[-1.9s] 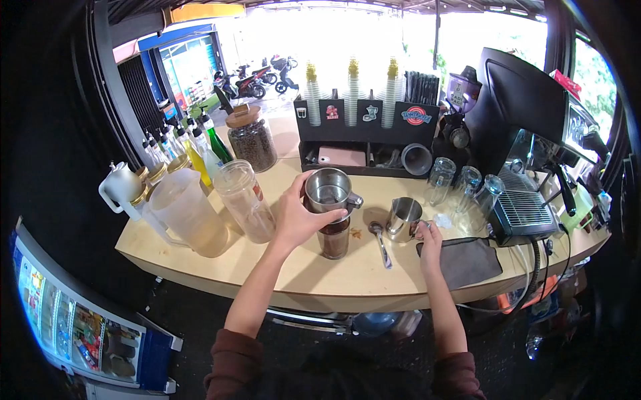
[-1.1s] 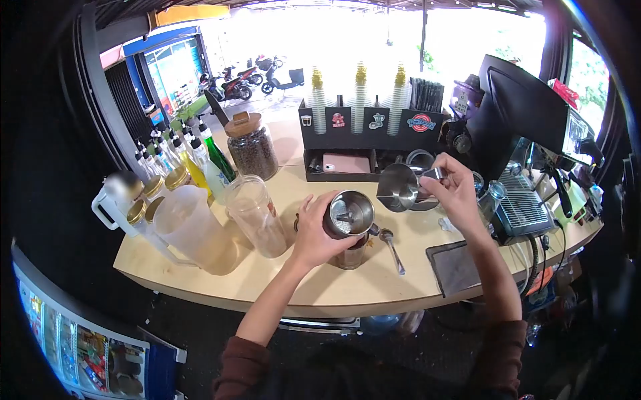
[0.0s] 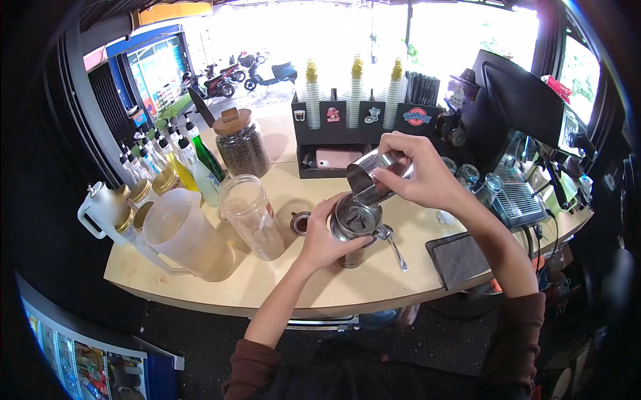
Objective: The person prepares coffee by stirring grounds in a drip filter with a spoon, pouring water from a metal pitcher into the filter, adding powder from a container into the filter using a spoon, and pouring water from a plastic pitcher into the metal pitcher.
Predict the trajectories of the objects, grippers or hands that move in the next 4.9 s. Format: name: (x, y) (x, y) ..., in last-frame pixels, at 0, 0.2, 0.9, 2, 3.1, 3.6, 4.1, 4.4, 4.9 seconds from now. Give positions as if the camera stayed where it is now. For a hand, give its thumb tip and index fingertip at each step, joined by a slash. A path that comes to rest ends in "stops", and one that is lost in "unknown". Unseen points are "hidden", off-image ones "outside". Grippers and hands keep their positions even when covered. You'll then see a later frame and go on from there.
steel drip coffee filter: (356, 217) (356, 217) (352, 204) (353, 221) stops
small metal pitcher: (377, 176) (380, 174) (418, 181) (415, 225) hidden hidden hidden hidden hidden
tall clear powder container: (253, 217) (253, 217) (253, 217) (253, 217) (268, 226) stops
left hand: (366, 240)/(348, 194) (367, 240)/(349, 193) (361, 227)/(346, 182) (363, 244)/(339, 198) (275, 260)/(245, 227) stops
right hand: (380, 173)/(389, 161) (382, 170)/(392, 160) (429, 168)/(437, 170) (436, 215)/(440, 212) (272, 239)/(271, 235) stops

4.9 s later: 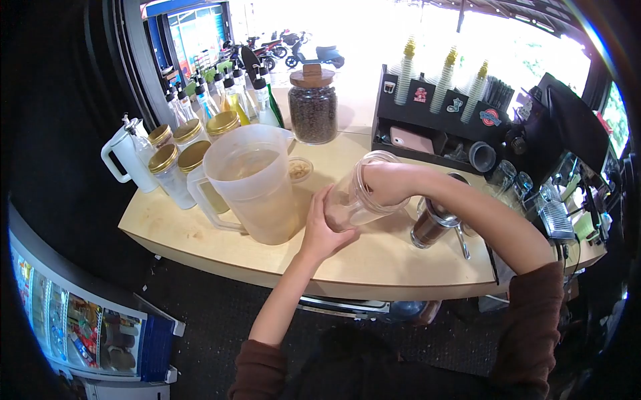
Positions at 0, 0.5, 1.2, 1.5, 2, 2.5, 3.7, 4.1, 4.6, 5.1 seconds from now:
tall clear powder container: (364, 192) (362, 193) (352, 185) (330, 183) (330, 181) (326, 180) (326, 181) (327, 180) (330, 179) (342, 183)
white plastic spoon: hidden hidden (402, 162) (460, 179) (489, 187) (483, 177) (483, 194) (470, 197) (471, 196) (434, 145)
right hand: (370, 201)/(366, 198) (377, 199)/(377, 195) (433, 170)/(422, 162) (485, 189)/(474, 178) (507, 204)/(502, 189) (501, 195)/(495, 179) (500, 215)/(497, 195) (488, 217)/(481, 198) (490, 216)/(484, 197) (464, 160)/(452, 144)

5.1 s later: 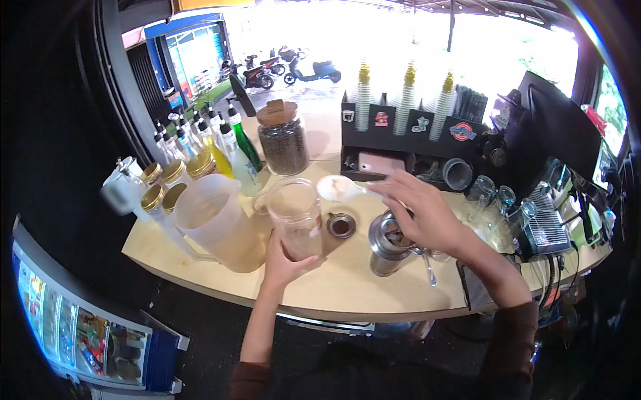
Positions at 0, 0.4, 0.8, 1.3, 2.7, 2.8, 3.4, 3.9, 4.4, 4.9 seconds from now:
small metal pitcher: (446, 241) (446, 241) (446, 241) (446, 240) (443, 202) (438, 202) (432, 200) (431, 195) (428, 192) (437, 197)
left hand: (317, 259)/(289, 222) (313, 255)/(283, 224) (309, 258)/(279, 236) (401, 254)/(391, 208) (403, 259)/(391, 215) (404, 260)/(391, 214) (403, 261)/(394, 217) stops
right hand: (389, 201)/(373, 186) (324, 195)/(308, 193) (439, 211)/(438, 196) (467, 239)/(464, 245) (446, 196)/(457, 191) (438, 195)/(450, 187) (430, 198)/(444, 188) (429, 189)/(444, 180) (425, 186)/(440, 179) (436, 184)/(454, 182)

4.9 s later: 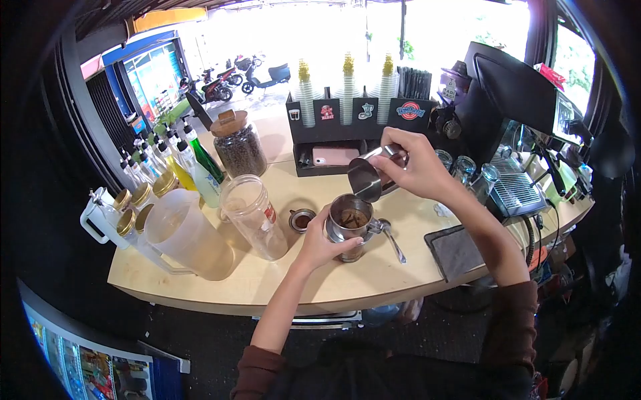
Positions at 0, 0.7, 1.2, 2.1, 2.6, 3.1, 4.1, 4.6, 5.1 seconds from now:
small metal pitcher: (375, 173) (421, 202) (268, 282) (271, 282) (280, 279) stops
large translucent plastic pitcher: (190, 235) (190, 235) (192, 235) (196, 242) (212, 244) (215, 246) stops
left hand: (360, 242)/(345, 204) (256, 270)/(237, 256) (152, 240)/(159, 227) (144, 220)/(159, 208) (164, 215)/(181, 206) (169, 216)/(189, 209) stops
right hand: (373, 161)/(391, 156) (453, 171)/(456, 181) (285, 258)/(292, 263) (291, 270)/(295, 277) (299, 266)/(304, 272) (302, 267)/(307, 273) (302, 268)/(309, 274) unknown

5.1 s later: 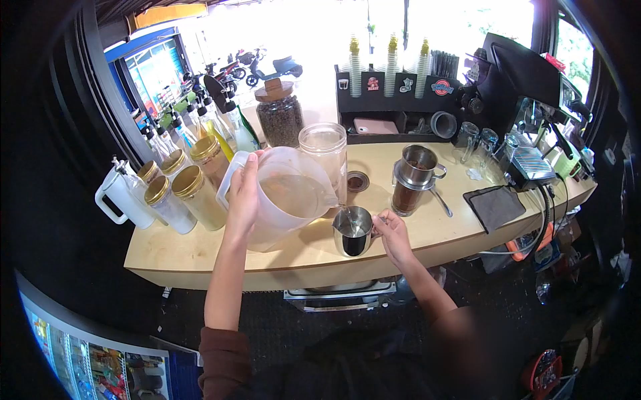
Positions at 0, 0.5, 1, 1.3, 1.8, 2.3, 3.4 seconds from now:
small metal pitcher: (353, 230) (358, 229) (359, 230) (359, 230) (360, 231) (360, 231) (342, 216)
large translucent plastic pitcher: (284, 197) (285, 199) (290, 200) (291, 200) (293, 200) (293, 202) (233, 203)
left hand: (250, 153)/(268, 152) (254, 156)/(270, 153) (258, 155)/(277, 154) (259, 156)/(276, 154) (263, 157)/(280, 156) (262, 160)/(278, 157) (177, 183)/(193, 172)
right hand: (373, 216)/(379, 223) (378, 214)/(383, 221) (380, 216)/(386, 223) (380, 216)/(386, 223) (381, 217)/(387, 225) (381, 218)/(387, 224) (365, 192)/(373, 198)

